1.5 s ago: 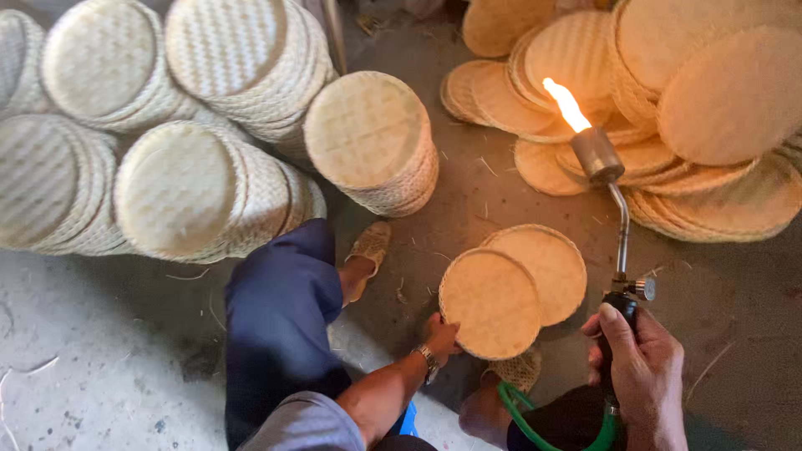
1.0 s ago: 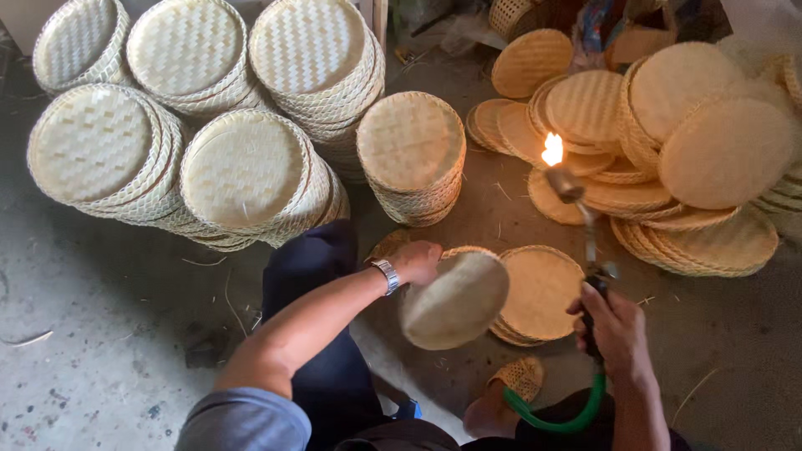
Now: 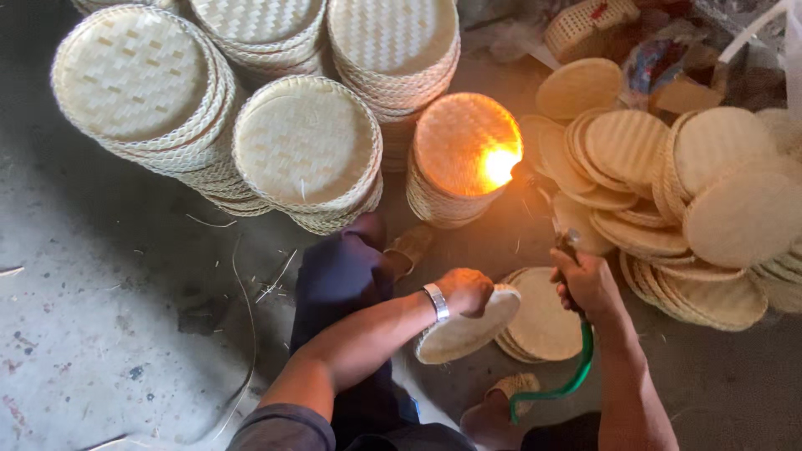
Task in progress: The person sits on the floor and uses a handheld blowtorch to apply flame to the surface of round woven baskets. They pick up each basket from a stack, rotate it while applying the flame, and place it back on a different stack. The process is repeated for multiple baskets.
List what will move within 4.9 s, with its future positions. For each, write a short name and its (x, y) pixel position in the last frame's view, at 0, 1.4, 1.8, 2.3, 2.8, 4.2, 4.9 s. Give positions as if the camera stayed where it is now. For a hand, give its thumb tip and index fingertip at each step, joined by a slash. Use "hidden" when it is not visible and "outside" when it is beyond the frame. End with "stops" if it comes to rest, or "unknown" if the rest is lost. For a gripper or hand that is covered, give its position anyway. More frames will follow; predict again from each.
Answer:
blowtorch with green hose: (563, 238) (595, 325) (617, 326) (653, 349) (663, 344) (620, 363) (618, 292)
round woven bamboo basket: (469, 326) (527, 258) (528, 254) (536, 242) (547, 226) (539, 178) (552, 214)
left hand: (469, 307)/(470, 304) (496, 246)/(486, 241) (493, 242)/(486, 234) (485, 227)/(478, 225) (488, 222)/(485, 220) (479, 207)/(482, 200) (488, 229)/(492, 224)
right hand: (555, 251)/(556, 276) (608, 367)/(604, 391) (616, 366)/(609, 392) (645, 385)/(633, 412) (655, 379)/(640, 405) (609, 407)/(594, 430) (612, 333)/(599, 350)

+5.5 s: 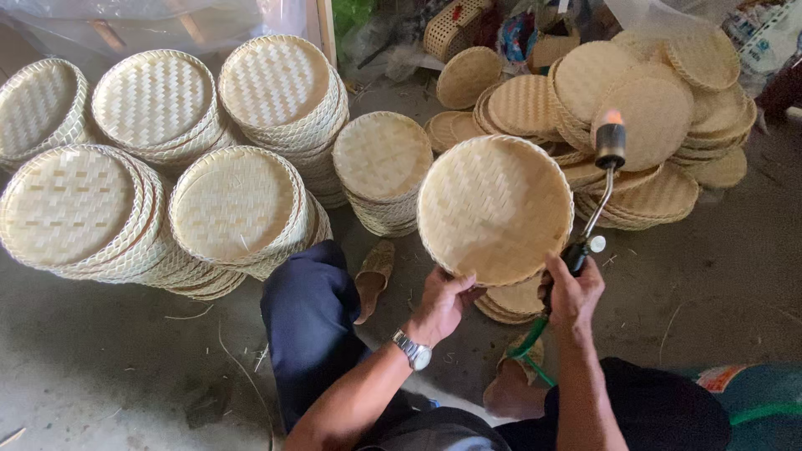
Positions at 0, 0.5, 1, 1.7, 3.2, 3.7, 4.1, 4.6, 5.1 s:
blowtorch with green hose: (593, 220) (594, 230) (588, 236) (531, 258) (560, 242) (558, 248) (544, 264) (515, 283) (555, 243)
round woven bamboo basket: (495, 209) (498, 278) (464, 260) (433, 220) (429, 188) (424, 169) (419, 157) (409, 151) (424, 176)
left hand: (470, 274)/(466, 254) (458, 222)/(455, 201) (433, 220)/(430, 222) (398, 206)/(395, 200) (373, 189)/(377, 189) (366, 190)/(367, 181) (365, 191)/(365, 177) (368, 192)/(365, 182) (372, 200)/(372, 189)
right hand: (550, 254)/(557, 261) (574, 280)/(580, 274) (582, 271)/(577, 292) (535, 294)/(538, 319) (566, 267)/(573, 299) (569, 278)/(573, 309) (557, 290)/(564, 321) (531, 307)/(540, 336) (562, 275)/(565, 303)

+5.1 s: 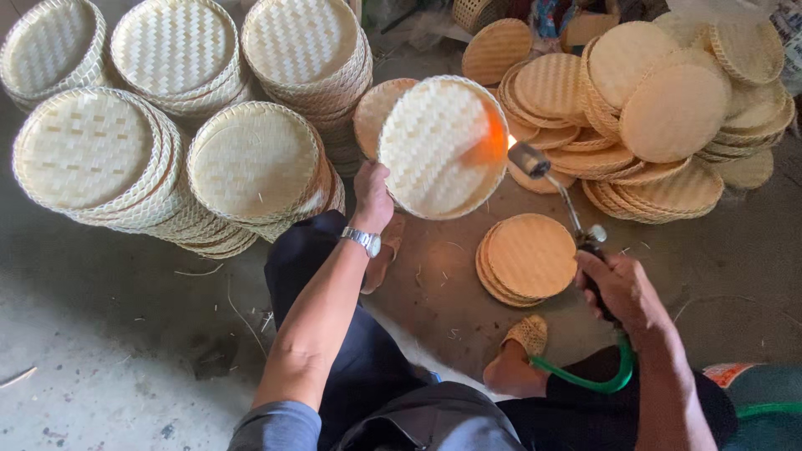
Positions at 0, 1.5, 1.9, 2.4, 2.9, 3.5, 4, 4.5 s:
blowtorch with green hose: (575, 223) (619, 256) (568, 256) (578, 254) (593, 258) (602, 269) (580, 245) (557, 282)
round woven bamboo basket: (442, 148) (464, 224) (461, 201) (454, 189) (446, 172) (444, 143) (466, 158) (432, 111)
left hand: (387, 170)/(388, 158) (469, 210)/(464, 205) (454, 185)/(457, 185) (428, 171)/(431, 170) (403, 146)/(409, 141) (362, 133)/(373, 128) (399, 144)/(406, 137) (352, 124)/(365, 114)
right hand: (580, 255)/(580, 284) (617, 292)/(613, 320) (575, 295)/(577, 323) (584, 290)/(582, 320) (611, 296)/(599, 315) (615, 309)/(600, 319) (595, 282)/(588, 309) (583, 320)/(579, 350)

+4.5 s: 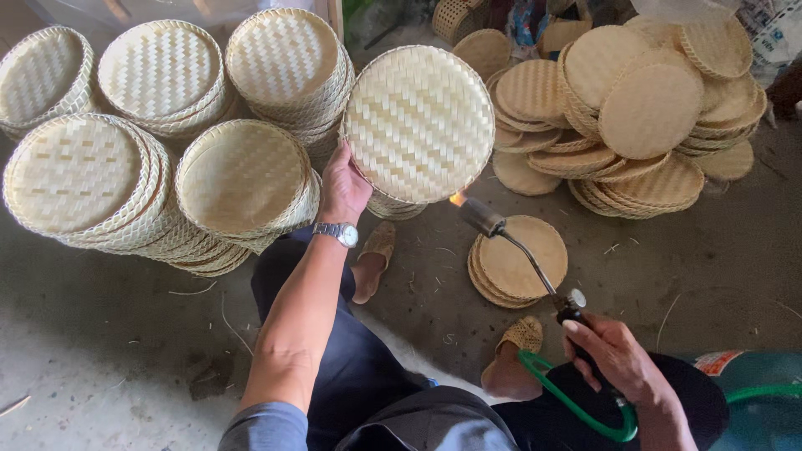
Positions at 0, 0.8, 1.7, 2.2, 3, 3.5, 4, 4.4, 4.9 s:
blowtorch with green hose: (546, 283) (574, 247) (546, 250) (557, 270) (562, 246) (603, 238) (598, 222) (593, 218) (598, 214)
round woven bamboo basket: (419, 125) (441, 173) (451, 148) (423, 139) (449, 161) (439, 141) (397, 121) (387, 134) (396, 138)
left hand: (342, 140)/(354, 131) (373, 155)/(383, 149) (414, 162)/(420, 152) (383, 142)/(386, 136) (391, 146)/(402, 139) (421, 142)/(426, 128) (401, 167)/(413, 164) (394, 183)/(409, 175) (407, 179)/(367, 149)
right hand: (573, 319)/(571, 349) (593, 279)/(584, 297) (565, 291)/(567, 321) (572, 305)/(578, 339) (580, 284)/(573, 309) (609, 272)/(604, 301) (609, 257)/(598, 270) (605, 251)/(594, 265) (606, 243)/(596, 257)

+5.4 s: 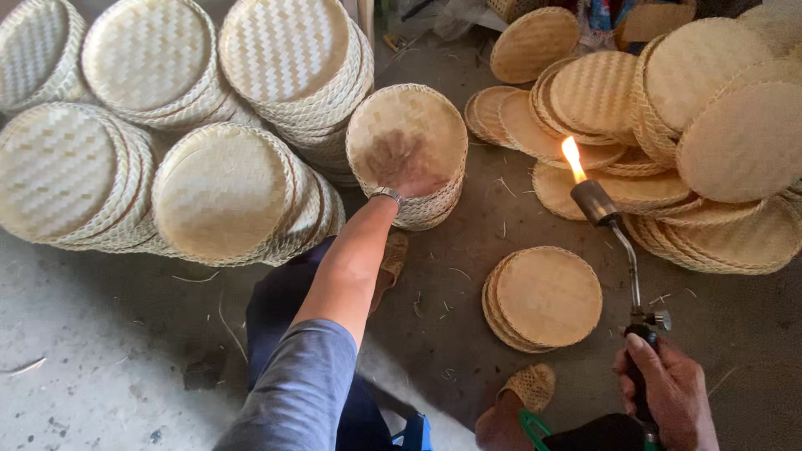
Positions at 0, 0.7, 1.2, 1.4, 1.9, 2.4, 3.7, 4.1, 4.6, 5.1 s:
blowtorch with green hose: (635, 291) (635, 293) (650, 294) (653, 294) (658, 300) (664, 307) (679, 305) (710, 307) (754, 312) (775, 334)
round woven bamboo basket: (549, 296) (549, 296) (549, 296) (549, 296) (543, 291) (514, 297) (479, 314) (505, 223) (563, 239) (608, 279)
left hand: (449, 182)/(419, 135) (456, 191)/(459, 158) (495, 254)/(509, 222) (510, 300)/(502, 270) (513, 295)/(482, 279) (479, 294)/(464, 280) (454, 318)/(454, 309) (450, 275)/(449, 254) (482, 274)/(499, 252) (505, 305)/(520, 294)
right hand: (639, 337)/(624, 354) (638, 339)/(625, 363) (652, 344)/(637, 345) (651, 346)/(637, 340) (655, 353)/(641, 352) (662, 351)/(649, 353) (655, 350)/(646, 373) (673, 351)/(659, 370) (702, 346)/(684, 358) (703, 364)/(703, 360)

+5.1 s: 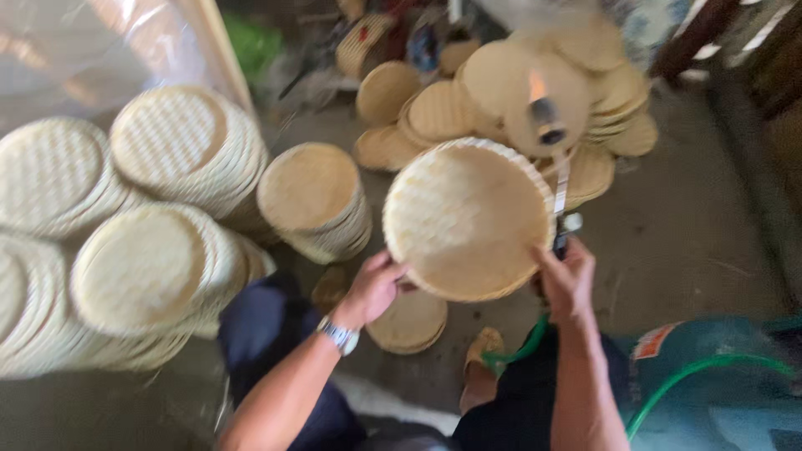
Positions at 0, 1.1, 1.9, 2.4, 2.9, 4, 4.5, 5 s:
blowtorch with green hose: (559, 207) (544, 208) (454, 228) (458, 225) (479, 231) (471, 243) (474, 237) (427, 226)
round woven bamboo basket: (469, 219) (431, 222) (354, 206) (355, 202) (354, 189) (335, 159) (340, 163) (369, 178)
left hand: (405, 261)/(415, 252) (366, 216)/(366, 221) (332, 198)/(329, 192) (324, 194)/(322, 186) (307, 185)/(305, 173) (288, 180)/(291, 172) (293, 184)/(297, 176) (320, 193)/(328, 192)
right hand: (535, 244)/(537, 244) (536, 237)/(532, 246) (462, 261)/(472, 282) (469, 261)/(480, 281) (486, 259)/(492, 284) (486, 277)/(497, 303) (485, 267)/(495, 295) (447, 262)/(460, 281)

